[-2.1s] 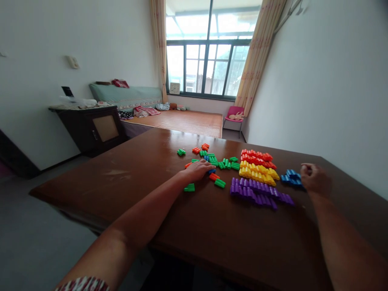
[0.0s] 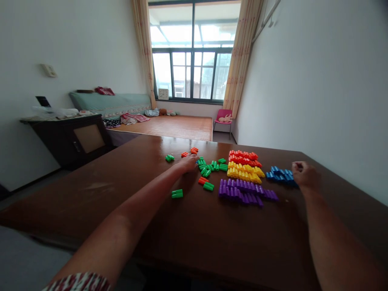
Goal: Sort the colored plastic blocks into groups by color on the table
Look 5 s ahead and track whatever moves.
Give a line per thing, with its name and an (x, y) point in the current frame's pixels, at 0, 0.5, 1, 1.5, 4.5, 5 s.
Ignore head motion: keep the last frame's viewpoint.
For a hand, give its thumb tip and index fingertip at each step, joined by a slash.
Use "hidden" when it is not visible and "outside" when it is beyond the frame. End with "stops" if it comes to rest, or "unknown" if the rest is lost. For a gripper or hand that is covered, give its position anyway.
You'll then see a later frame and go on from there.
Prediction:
blue plastic block: (198, 162) (212, 163) (232, 164) (288, 171) hidden hidden
left hand: (197, 165)/(199, 161) (190, 164)/(193, 162) (233, 166)/(231, 162) (197, 166)/(198, 164) (176, 161)/(179, 162) (177, 162)/(180, 162)
right hand: (295, 165)/(293, 165) (280, 160)/(279, 159) (234, 165)/(231, 161) (287, 169)/(290, 170) (220, 165)/(218, 162) (221, 162)/(227, 162)

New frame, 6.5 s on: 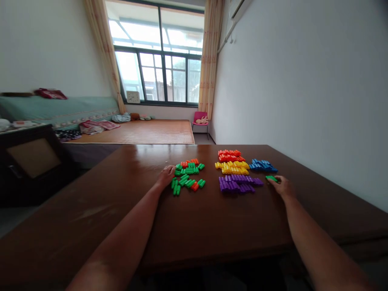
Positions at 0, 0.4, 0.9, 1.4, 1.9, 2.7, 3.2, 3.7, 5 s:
green plastic block: hidden hidden (192, 173) (280, 172) (276, 177) (273, 178) hidden hidden hidden
green plastic block: hidden hidden hidden hidden hidden (187, 170) (274, 165) (275, 176) hidden
right hand: (268, 177)/(273, 177) (213, 174)/(211, 170) (195, 170)/(194, 168) (283, 171)/(284, 172) (285, 177)/(284, 176) (189, 175)/(185, 169) (269, 165)/(275, 164) (269, 175)/(276, 175) (259, 163)/(261, 161)

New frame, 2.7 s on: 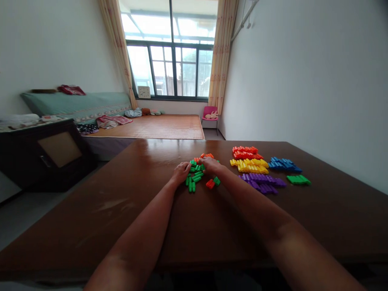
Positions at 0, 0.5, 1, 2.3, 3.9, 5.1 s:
green plastic block: (202, 167) (302, 165) (300, 177) hidden hidden hidden
green plastic block: hidden hidden hidden (206, 161) hidden (307, 177)
right hand: (204, 171)/(199, 165) (295, 165)/(301, 164) (294, 176)/(302, 176) (282, 162)/(284, 160) unknown

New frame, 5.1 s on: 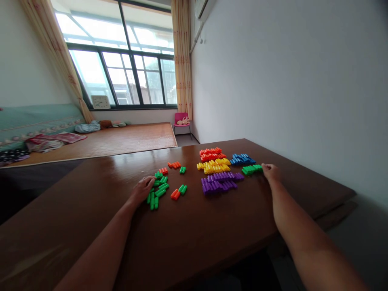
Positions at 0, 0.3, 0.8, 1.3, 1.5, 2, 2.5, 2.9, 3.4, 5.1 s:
green plastic block: (159, 175) (159, 175) (159, 175) (161, 177) (170, 170) (255, 174) (254, 179) (261, 180) (195, 179) hidden
orange plastic block: (164, 171) (164, 171) hidden hidden hidden (255, 170) (254, 172) (257, 177) (187, 175) (144, 185)
left hand: (155, 179)/(157, 179) (155, 180)/(158, 180) (150, 182)/(155, 178) (152, 181)/(156, 178) (152, 180)/(155, 178) (153, 180)/(156, 178) (154, 180)/(157, 179) (153, 180)/(156, 178) (172, 181)/(178, 177) (141, 179)/(142, 179)
right hand: (262, 165)/(264, 168) (263, 161)/(263, 159) (165, 177)/(161, 177) (161, 179)/(159, 175) (169, 173)/(167, 169) (256, 174)/(258, 172) (258, 177)/(259, 176) (255, 179)/(261, 174) (192, 182)/(190, 171) unknown

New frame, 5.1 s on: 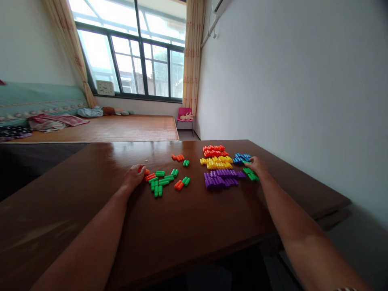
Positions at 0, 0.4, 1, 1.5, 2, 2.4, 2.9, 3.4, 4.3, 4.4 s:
orange plastic block: (147, 173) (147, 172) (151, 172) (158, 171) stops
green plastic block: (169, 179) (169, 179) (169, 179) (166, 177) (198, 162) (197, 170) (171, 173) hidden hidden hidden
left hand: (145, 167)/(145, 167) (146, 167)/(145, 167) (149, 171)/(151, 167) (148, 172)/(155, 167) (150, 171)/(155, 169) (151, 171)/(156, 170) (167, 170)/(169, 168) (152, 167)/(151, 166) (154, 170)/(155, 170) (153, 171)/(155, 170)

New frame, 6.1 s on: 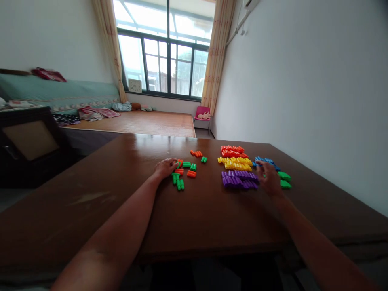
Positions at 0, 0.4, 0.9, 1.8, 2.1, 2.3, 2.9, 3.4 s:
green plastic block: (187, 165) (187, 165) (206, 158) (285, 175) hidden hidden hidden hidden
green plastic block: (193, 167) (193, 167) (193, 167) (193, 167) (193, 167) (194, 168) (266, 159) (284, 180)
right hand: (257, 168)/(255, 163) (187, 164)/(190, 161) (208, 165)/(208, 155) (286, 180)/(281, 171) (222, 168)/(218, 165) (192, 168)/(196, 166) (265, 162)/(267, 163) (289, 176)/(290, 180)

